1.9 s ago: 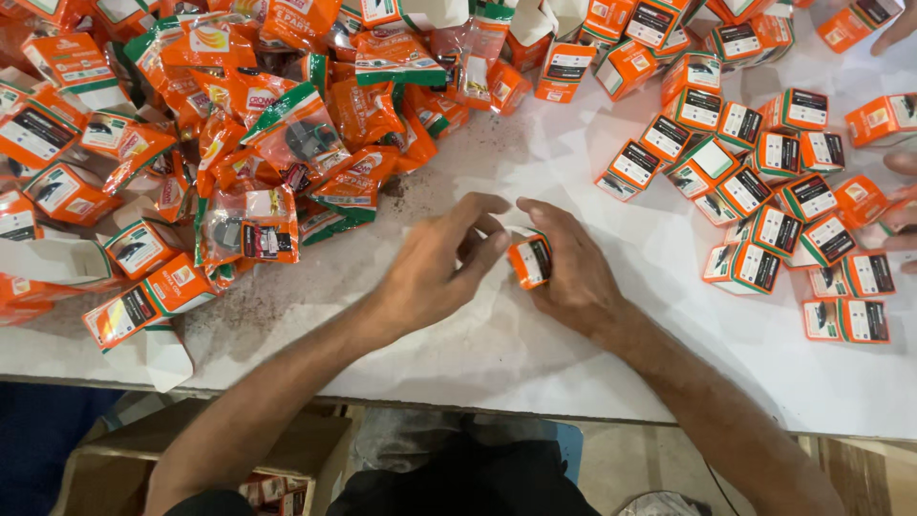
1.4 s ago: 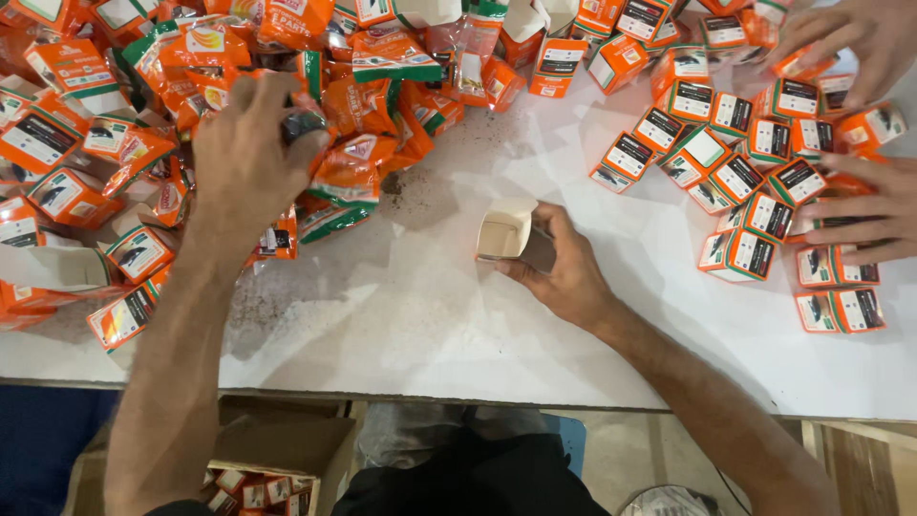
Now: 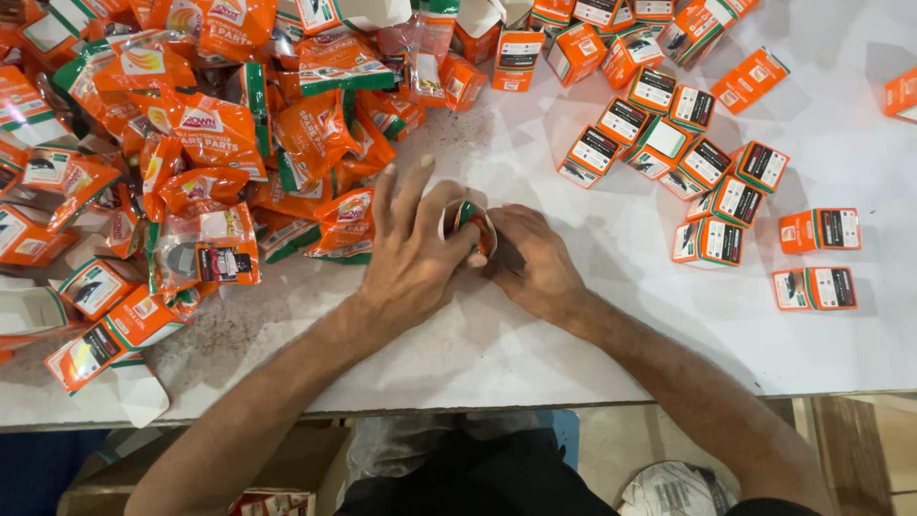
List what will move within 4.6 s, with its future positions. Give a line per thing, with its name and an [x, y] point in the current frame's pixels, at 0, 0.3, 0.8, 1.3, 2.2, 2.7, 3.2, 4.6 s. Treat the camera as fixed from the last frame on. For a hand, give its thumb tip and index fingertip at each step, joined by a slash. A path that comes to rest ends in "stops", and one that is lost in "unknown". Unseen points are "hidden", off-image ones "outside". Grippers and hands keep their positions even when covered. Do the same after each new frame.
small orange carton: [473, 238] [465, 229] [459, 234] [471, 236] [479, 243] [494, 247] [484, 238] [656, 129]
small orange carton: [517, 59] [517, 59] [517, 59] [517, 59] [517, 59] [517, 59] [517, 59] [414, 189]
orange and green parts packet: [344, 225] [344, 225] [344, 225] [344, 225] [344, 225] [344, 225] [344, 225] [354, 208]
left hand: [482, 259]/[472, 236] [469, 229]/[468, 208] [443, 242]/[462, 224] [470, 233]/[459, 229] [474, 263]/[480, 243] [470, 281]/[497, 249] [461, 274]/[462, 266] [393, 224]/[339, 182]
right hand: [475, 270]/[484, 218] [480, 273]/[487, 215] [484, 263]/[473, 214] [469, 274]/[480, 213] [476, 271]/[504, 230] [488, 257]/[503, 216] [490, 274]/[490, 213] [493, 251]/[491, 178]

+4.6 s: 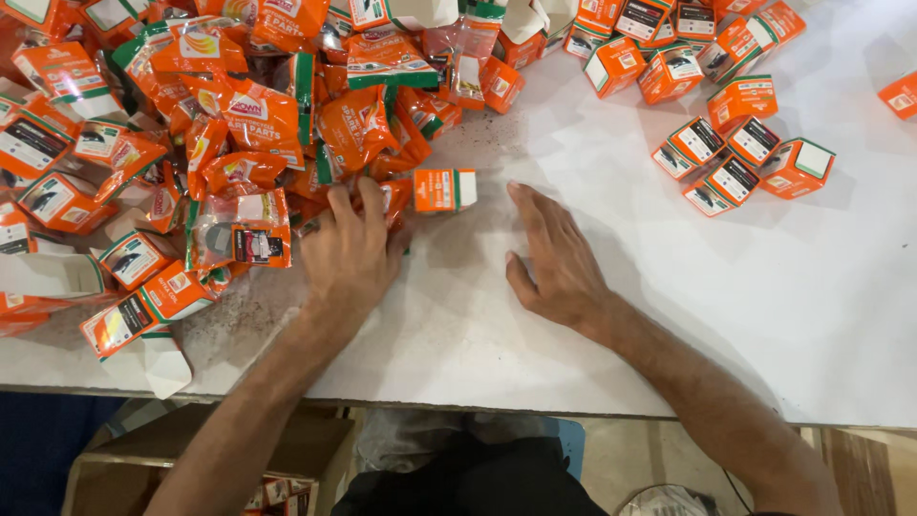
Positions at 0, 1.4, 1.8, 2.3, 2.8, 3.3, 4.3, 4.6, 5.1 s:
small orange carton: [444, 189] [504, 205] [494, 198] [486, 205] [499, 213] [498, 211] [670, 104] stops
small orange carton: [381, 11] [381, 11] [381, 11] [381, 11] [381, 11] [381, 11] [530, 196] [484, 214] [488, 229]
orange and green parts packet: [384, 204] [497, 222] [496, 201] [480, 209] hidden hidden hidden hidden hidden
orange and green parts packet: [354, 132] [354, 132] [354, 132] [354, 132] [354, 132] [354, 132] [354, 132] [355, 136] [489, 237]
left hand: [419, 222]/[370, 176] [491, 230]/[492, 209] [489, 194]/[484, 180] [459, 193]/[477, 194] [482, 233]/[495, 201] [477, 241]/[479, 229] [491, 222]/[504, 160] [378, 146]/[359, 88] [479, 250]/[480, 223]
right hand: [515, 256]/[521, 184] [507, 245]/[517, 173] [487, 243]/[530, 179] [497, 247]/[489, 198] [498, 247]/[511, 197] [490, 242]/[517, 199] [500, 227]/[515, 173] [482, 241]/[491, 192] [506, 246]/[495, 200]

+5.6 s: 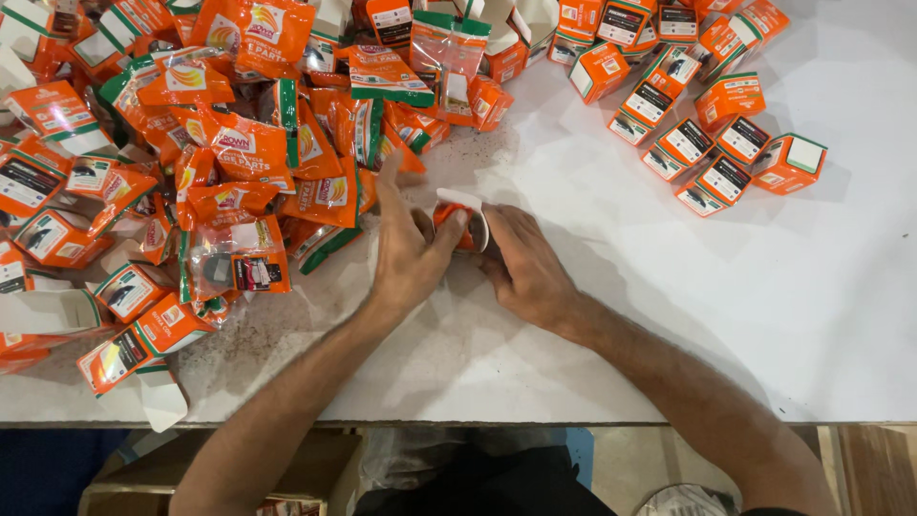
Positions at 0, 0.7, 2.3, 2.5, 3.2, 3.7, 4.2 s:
small orange carton: [461, 225] [465, 229] [608, 121] stops
small orange carton: [390, 22] [390, 22] [390, 22] [401, 8] [498, 207] [485, 222] [485, 226]
orange and green parts packet: [447, 64] [447, 64] [447, 64] [447, 64] [464, 63] [486, 232] [486, 224]
left hand: [460, 215]/[446, 189] [459, 222]/[453, 217] [377, 41]/outside [384, 2]/outside [471, 44]/outside [485, 255]/[479, 225] [475, 226]/[475, 206]
right hand: [485, 265]/[481, 206] [479, 257]/[475, 227] [512, 207]/[552, 140] [504, 219]/[530, 153] [494, 236]/[507, 180] [491, 256]/[488, 205] [487, 256]/[486, 205]

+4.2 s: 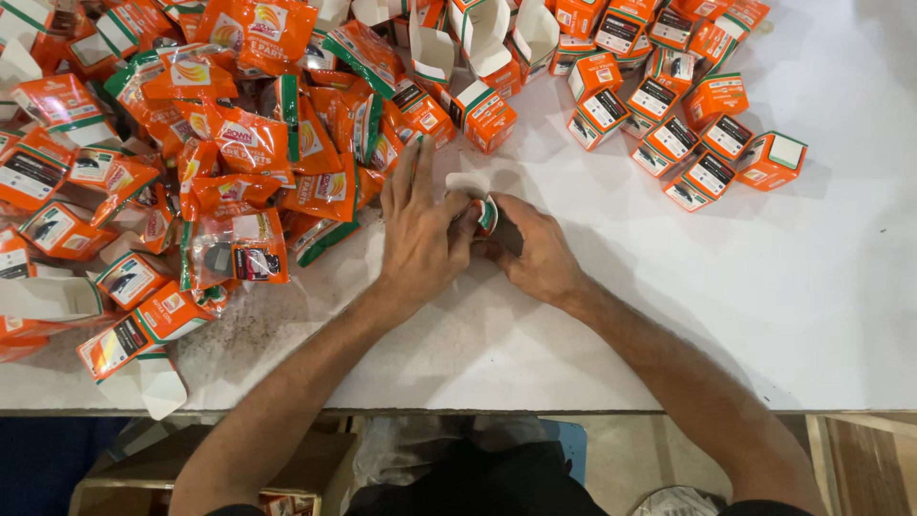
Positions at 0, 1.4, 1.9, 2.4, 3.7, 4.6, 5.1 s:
small orange carton: [479, 218] [471, 224] [483, 240] [643, 156] [643, 156] hidden hidden
small orange carton: [483, 116] [483, 116] [483, 116] [499, 119] [484, 229] [482, 225] [473, 224]
orange and green parts packet: [383, 153] [383, 153] [383, 153] [383, 153] [418, 202] [475, 221] [467, 212]
left hand: [469, 220]/[469, 200] [464, 247]/[471, 219] [463, 273]/[466, 265] [518, 143]/[517, 84] [412, 229]/[412, 202] [481, 223]/[465, 179] [474, 228]/[467, 216]
right hand: [481, 251]/[480, 200] [484, 249]/[497, 207] [487, 264]/[483, 188] [541, 185]/[584, 123] [479, 262]/[488, 212] [480, 259]/[492, 213] [495, 256]/[487, 209]

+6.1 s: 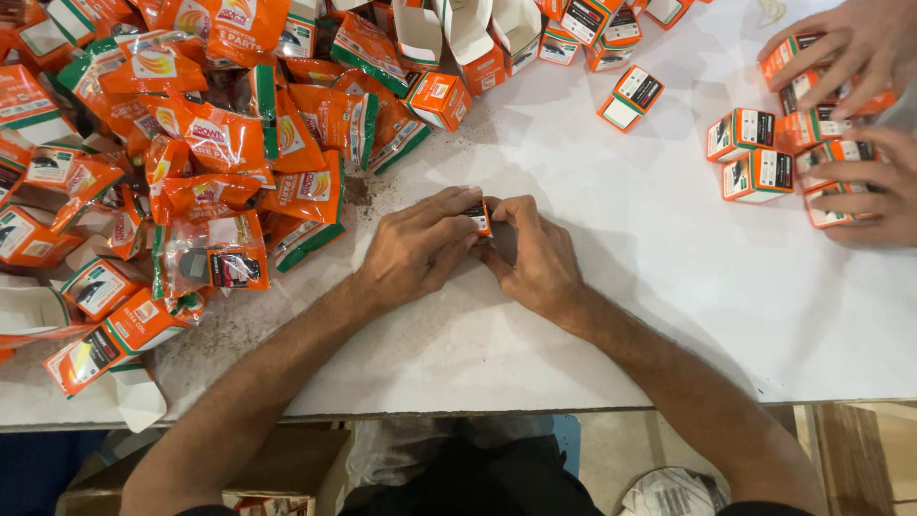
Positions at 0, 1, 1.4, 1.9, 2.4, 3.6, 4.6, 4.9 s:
small orange carton: [477, 218] [658, 123] [658, 123] [658, 123] [658, 123] [658, 123] [658, 123] hidden
small orange carton: [438, 99] [530, 188] [480, 212] [477, 212] [487, 217] [466, 212] [455, 215] [453, 237]
orange and green parts packet: [394, 133] [394, 133] [401, 138] [424, 201] [481, 211] [450, 187] [468, 195] hidden
left hand: [466, 244]/[470, 226] [483, 256]/[495, 212] [417, 171]/[412, 109] [434, 226]/[422, 207] [482, 241]/[484, 209] [461, 199]/[446, 195] [467, 197]/[456, 172] [473, 262]/[476, 218]
right hand: [478, 251]/[502, 213] [538, 191]/[522, 154] [476, 238]/[491, 187] [477, 246]/[483, 201] [491, 249]/[485, 197] [478, 243]/[478, 192] [479, 248]/[489, 209] [485, 247]/[503, 185]

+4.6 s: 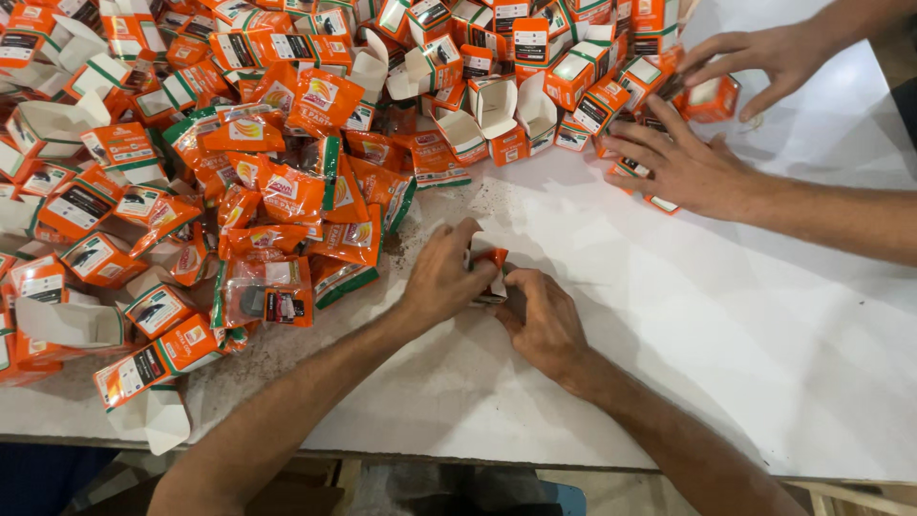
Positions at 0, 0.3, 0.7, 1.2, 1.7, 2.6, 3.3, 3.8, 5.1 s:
small orange carton: [489, 275] [493, 290] [490, 277] [527, 281] [507, 283] [519, 300] [486, 301] [495, 293] [466, 303]
left hand: [488, 261]/[480, 238] [491, 320]/[498, 280] [492, 299]/[502, 277] [496, 318]/[499, 303] [493, 300]/[493, 285] [495, 326]/[498, 281] [480, 326]/[480, 273] [485, 319]/[482, 265] [460, 291]/[455, 252]
right hand: [495, 309]/[509, 274] [502, 309]/[523, 253] [498, 304]/[524, 250] [519, 298]/[531, 250] [518, 301]/[517, 271] [534, 322]/[535, 284] [490, 327]/[501, 279] [503, 321]/[512, 275] [485, 325]/[480, 283]

